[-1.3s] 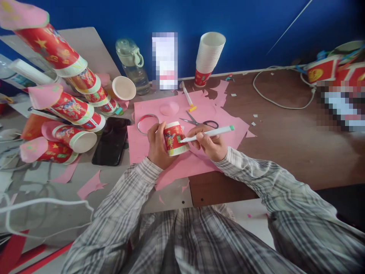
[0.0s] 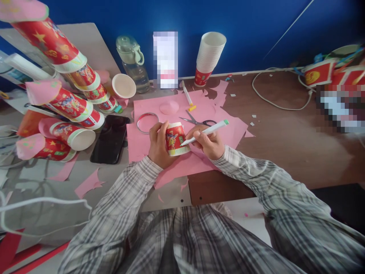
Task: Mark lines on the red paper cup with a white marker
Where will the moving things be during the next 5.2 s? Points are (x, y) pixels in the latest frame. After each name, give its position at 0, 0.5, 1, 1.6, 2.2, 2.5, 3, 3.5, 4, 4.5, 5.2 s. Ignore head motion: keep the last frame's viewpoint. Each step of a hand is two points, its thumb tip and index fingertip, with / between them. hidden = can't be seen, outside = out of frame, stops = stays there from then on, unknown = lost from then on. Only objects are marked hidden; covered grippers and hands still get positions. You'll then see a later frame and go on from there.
white marker with green end: (205, 132) (205, 130) (207, 127) (207, 131) (204, 134) (203, 136) (208, 133) (206, 139) (201, 141) (206, 143) (201, 140)
right hand: (196, 131)/(187, 139) (197, 129)/(188, 133) (201, 125)/(191, 127) (200, 129)/(190, 132) (195, 134)/(187, 134) (195, 135)/(187, 135) (203, 133)/(192, 133) (197, 139)/(188, 138) (190, 141)/(184, 138) (194, 141)/(186, 141) (190, 140)/(183, 137)

